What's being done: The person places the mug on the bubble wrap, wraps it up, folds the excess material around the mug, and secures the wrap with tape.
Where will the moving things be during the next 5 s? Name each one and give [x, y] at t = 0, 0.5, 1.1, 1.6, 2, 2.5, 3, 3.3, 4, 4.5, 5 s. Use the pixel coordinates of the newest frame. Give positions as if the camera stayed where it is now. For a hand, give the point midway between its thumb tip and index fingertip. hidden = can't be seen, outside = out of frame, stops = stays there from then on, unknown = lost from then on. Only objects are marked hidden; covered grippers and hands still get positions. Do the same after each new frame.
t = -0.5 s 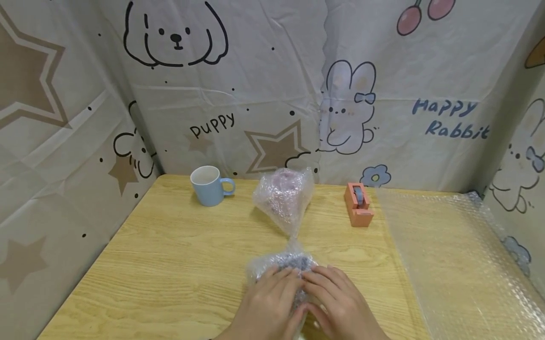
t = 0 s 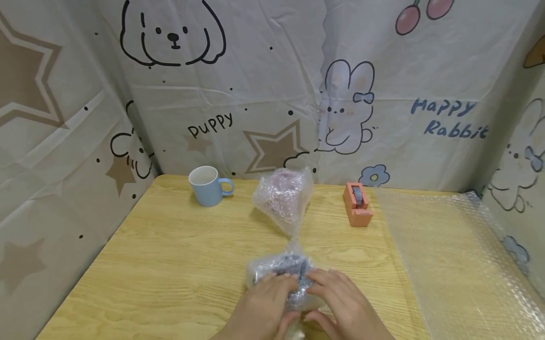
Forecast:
left hand: [293, 291] [275, 290] [283, 296] stops
right hand: [300, 297] [319, 290] [335, 264] [338, 234] [347, 211] [360, 199] [357, 207] stops

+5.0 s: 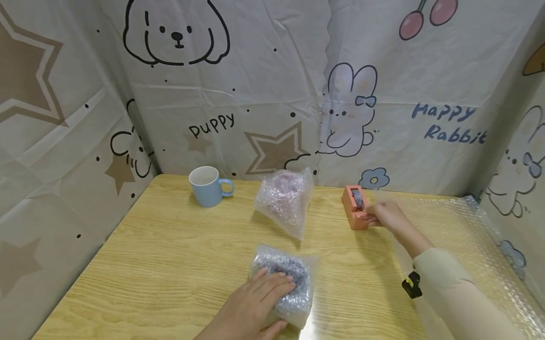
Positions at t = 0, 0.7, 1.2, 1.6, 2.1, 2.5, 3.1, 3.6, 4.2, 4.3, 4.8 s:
strip of clear tape: hidden hidden hidden hidden [366, 223] [367, 227] [369, 233] [369, 227] [366, 233] [364, 229] [364, 228]
right hand: [355, 210] [356, 217] [355, 217] [356, 216] [357, 223] [357, 228] [366, 232] [363, 223] [355, 223] stops

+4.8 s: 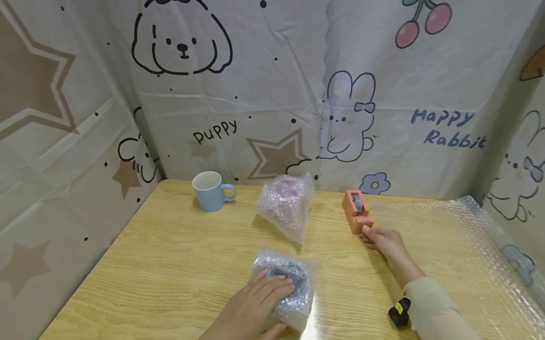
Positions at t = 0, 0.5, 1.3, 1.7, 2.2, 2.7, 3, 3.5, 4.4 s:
strip of clear tape: [365, 232] [365, 233] [365, 235] [363, 239] [338, 243] [302, 254] [296, 254] [305, 256] [303, 257]
right hand: [354, 228] [354, 228] [354, 230] [351, 232] [327, 240] [295, 251] [289, 252] [297, 254] [294, 252]

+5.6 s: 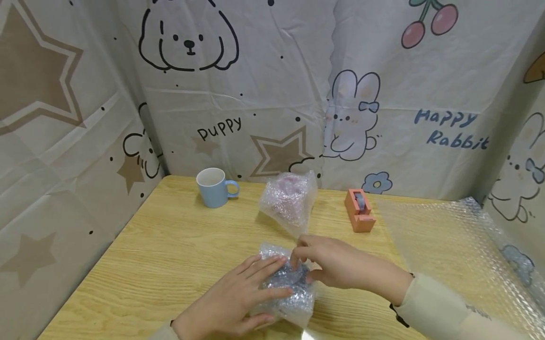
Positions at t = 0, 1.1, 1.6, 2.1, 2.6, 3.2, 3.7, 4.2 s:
left hand: [279, 298] [281, 298] [280, 289] [273, 272] [270, 276] [270, 278] [272, 279] [277, 281]
right hand: [294, 272] [311, 276] [321, 263] [326, 257] [355, 229] [314, 274] [307, 277] [309, 266]

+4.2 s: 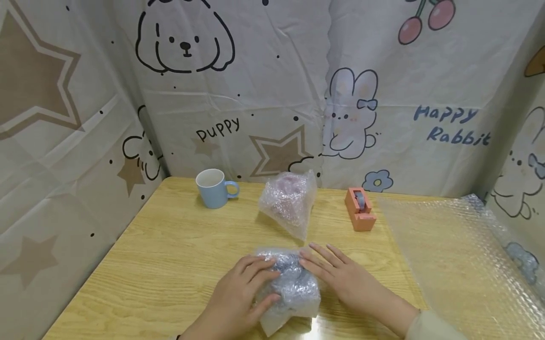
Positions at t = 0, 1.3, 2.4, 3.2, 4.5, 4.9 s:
strip of clear tape: hidden hidden hidden [368, 214] [366, 228] [366, 229]
left hand: [275, 281] [275, 265] [283, 271] stops
right hand: [308, 266] [367, 213] [357, 208] [358, 213] [356, 227] [356, 227]

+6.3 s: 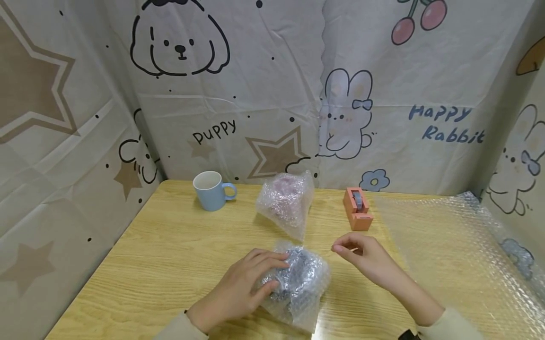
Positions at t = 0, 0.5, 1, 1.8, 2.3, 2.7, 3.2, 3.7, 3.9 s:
strip of clear tape: [334, 248] [304, 268] [286, 281] [284, 279] [283, 275] hidden hidden hidden hidden
right hand: [325, 245] [297, 268] [284, 289] [284, 285] [285, 278] [282, 282] [280, 278] [284, 275] [286, 274]

